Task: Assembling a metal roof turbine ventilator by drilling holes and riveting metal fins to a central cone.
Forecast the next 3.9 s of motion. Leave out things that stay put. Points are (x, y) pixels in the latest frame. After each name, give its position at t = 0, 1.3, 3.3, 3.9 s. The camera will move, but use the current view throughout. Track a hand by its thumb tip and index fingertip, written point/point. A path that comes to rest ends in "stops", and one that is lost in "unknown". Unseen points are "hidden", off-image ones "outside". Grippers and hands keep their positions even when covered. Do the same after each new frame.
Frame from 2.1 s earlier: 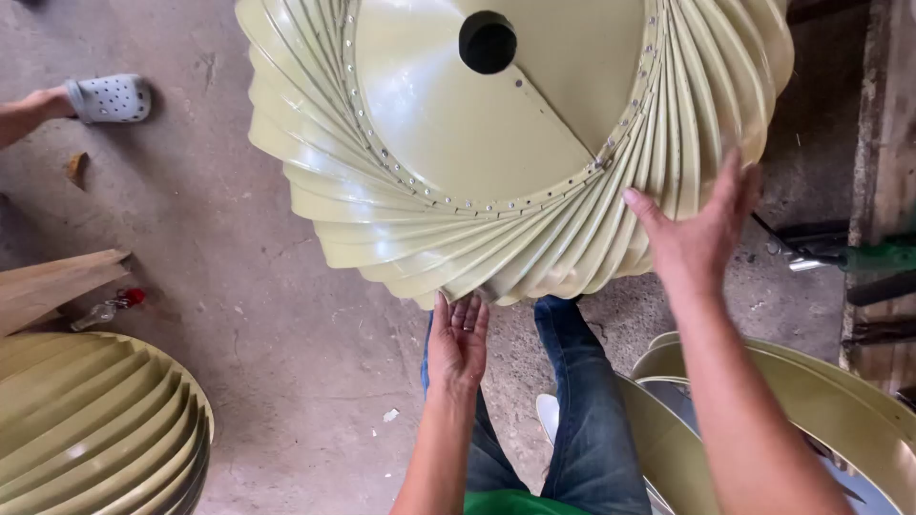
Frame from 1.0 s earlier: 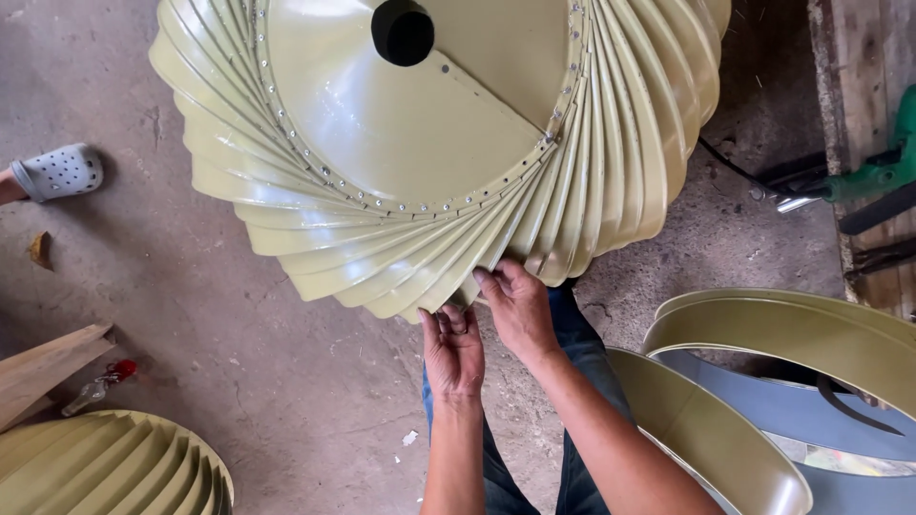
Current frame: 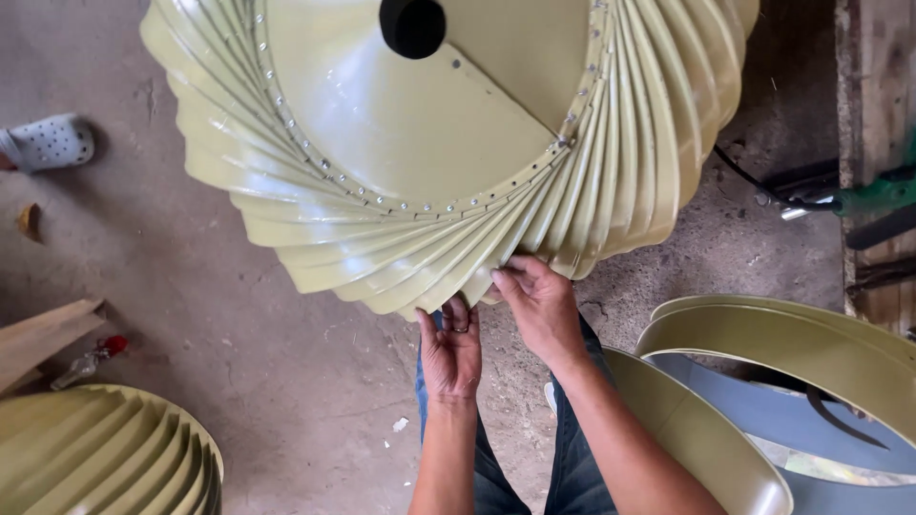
pale yellow finned turbine ventilator: (441, 97) (430, 78) (567, 47) (484, 56)
left hand: (414, 316)/(429, 295) (419, 310)/(432, 291) (475, 78)/(407, 86) (458, 282)/(410, 230)
right hand: (495, 277)/(489, 266) (517, 273)/(518, 267) unknown

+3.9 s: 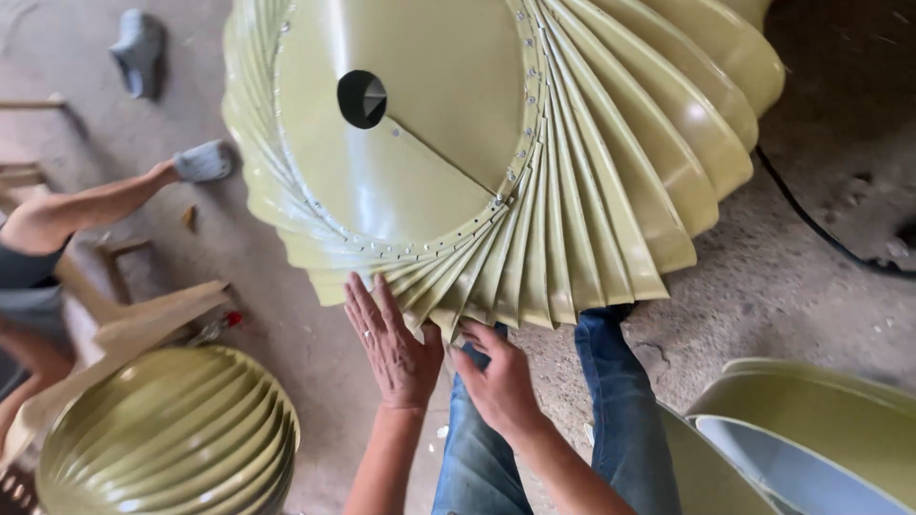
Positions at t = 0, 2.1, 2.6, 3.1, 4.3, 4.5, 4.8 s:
green electric drill: hidden hidden hidden (634, 325) (561, 325) (503, 316) (525, 320)
pale yellow finned turbine ventilator: (465, 136) (534, 129) (457, 126) (398, 145) (398, 165) (392, 165) (391, 160)
left hand: (425, 321)/(376, 274) (506, 234)/(498, 203) (375, 182)/(335, 192) (409, 187)/(368, 181) (426, 198)/(389, 192) stops

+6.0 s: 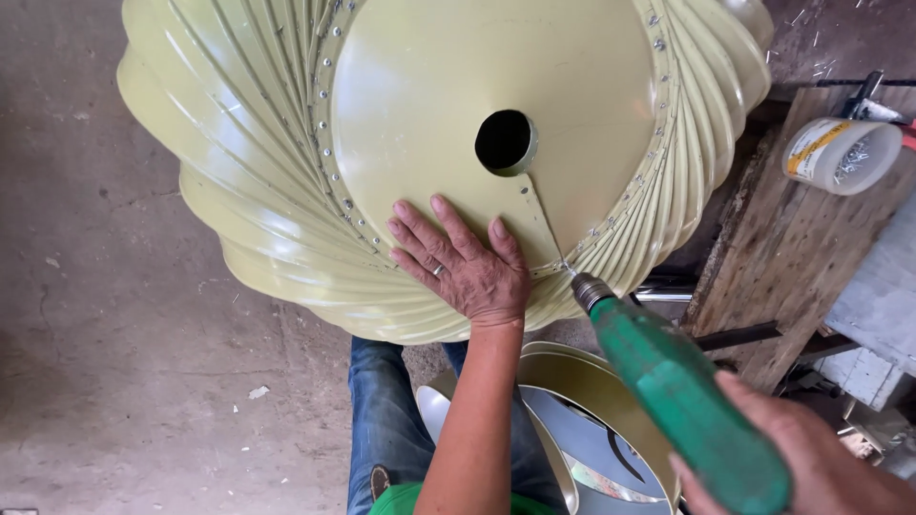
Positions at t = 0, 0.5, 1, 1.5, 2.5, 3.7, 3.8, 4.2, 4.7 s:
green electric drill: (680, 401) (687, 393) (646, 394) (598, 379) (605, 385) (784, 396) (795, 397) (779, 329) (750, 317)
pale yellow finned turbine ventilator: (455, 143) (452, 138) (454, 139) (454, 115) (473, 116) (517, 151) (526, 151) (502, 157) (523, 192)
left hand: (494, 218)/(433, 198) (495, 216)/(434, 195) (498, 218)/(435, 196) (497, 222)/(432, 204) (508, 222)/(438, 204) (528, 218)/(462, 200) (519, 212)/(454, 194) (450, 249)/(388, 232) (476, 303)/(424, 292)
right hand: (721, 418)/(696, 428) (730, 386)/(685, 432) (672, 473)/(704, 368) (620, 508)/(628, 362) (682, 450)/(642, 369) unknown

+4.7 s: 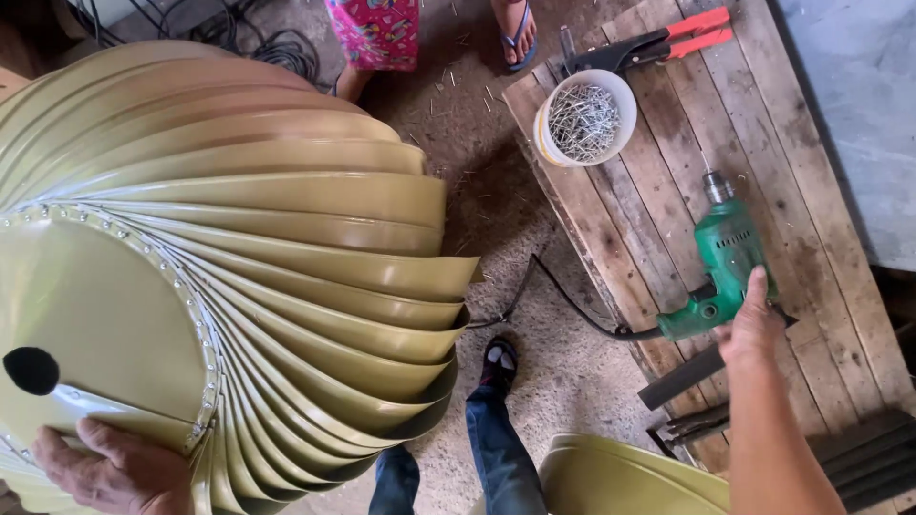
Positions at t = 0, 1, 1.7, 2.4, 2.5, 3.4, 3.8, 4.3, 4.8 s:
green electric drill: (727, 260) hidden (411, 444) stops
pale yellow finned turbine ventilator: (200, 300) (110, 309) (121, 321) (140, 354) (141, 354) (169, 337) (146, 324) (141, 305) (131, 314)
left hand: (86, 428)/(41, 435) (72, 363)/(35, 364) (107, 349)/(46, 354) (116, 352)/(54, 361) (121, 351)/(60, 361) (129, 350)/(69, 357) (129, 355)/(70, 363) (131, 350)/(74, 356) (131, 352)/(68, 363)
right hand: (757, 268)/(739, 289) (187, 382)/(280, 295) (231, 364)/(311, 294) (219, 372)/(314, 300) (228, 370)/(315, 299) (254, 360)/(337, 302) (235, 378)/(317, 303) (244, 359)/(341, 302) (237, 364)/(324, 295)

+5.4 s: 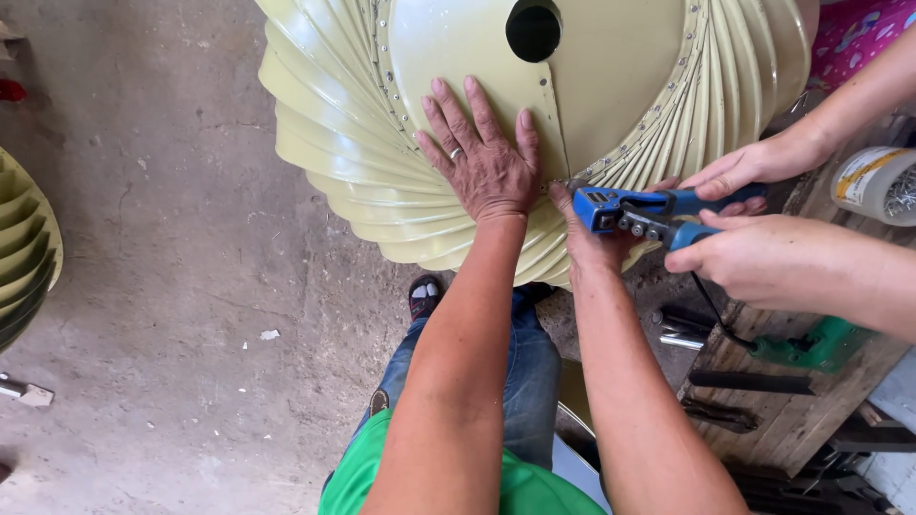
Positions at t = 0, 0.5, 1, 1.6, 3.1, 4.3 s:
pale yellow finned turbine ventilator: (532, 86) (532, 88) (534, 90) (536, 92) (529, 95) (573, 54)
left hand: (524, 113)/(466, 77) (523, 113)/(465, 78) (525, 115)/(467, 80) (528, 116)/(470, 80) (522, 108)/(463, 72) (496, 238)/(484, 206)
right hand: (551, 188)/(668, 190) (551, 190)/(652, 181) (551, 191)/(606, 184) (554, 191)/(658, 193) (548, 186)/(675, 183) (510, 240)/(510, 233)

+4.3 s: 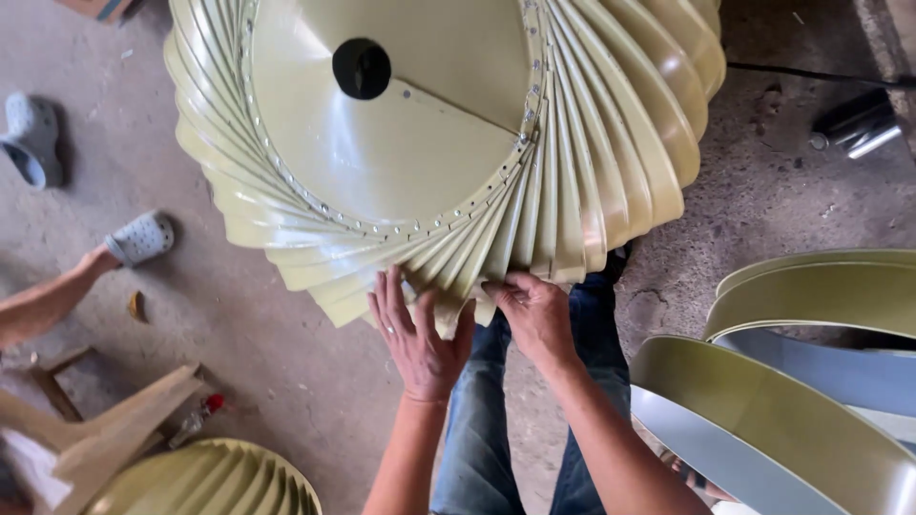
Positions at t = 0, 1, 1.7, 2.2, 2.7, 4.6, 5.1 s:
green electric drill: hidden hidden hidden hidden hidden (816, 180) (682, 192)
pale yellow finned turbine ventilator: (429, 112) (427, 120) (428, 115) (449, 114) (474, 123) (431, 132) (413, 148)
left hand: (464, 300)/(430, 285) (461, 300)/(434, 299) (466, 300)/(442, 299) (475, 299)/(454, 299) (487, 263)/(469, 260) (437, 173)/(398, 166) (450, 163)/(408, 158)
right hand: (491, 285)/(492, 276) (485, 292)/(486, 295) (484, 291)/(484, 288) (491, 289)/(493, 291) (525, 308)/(528, 297) (825, 245)/(804, 152) (662, 248)/(644, 156)

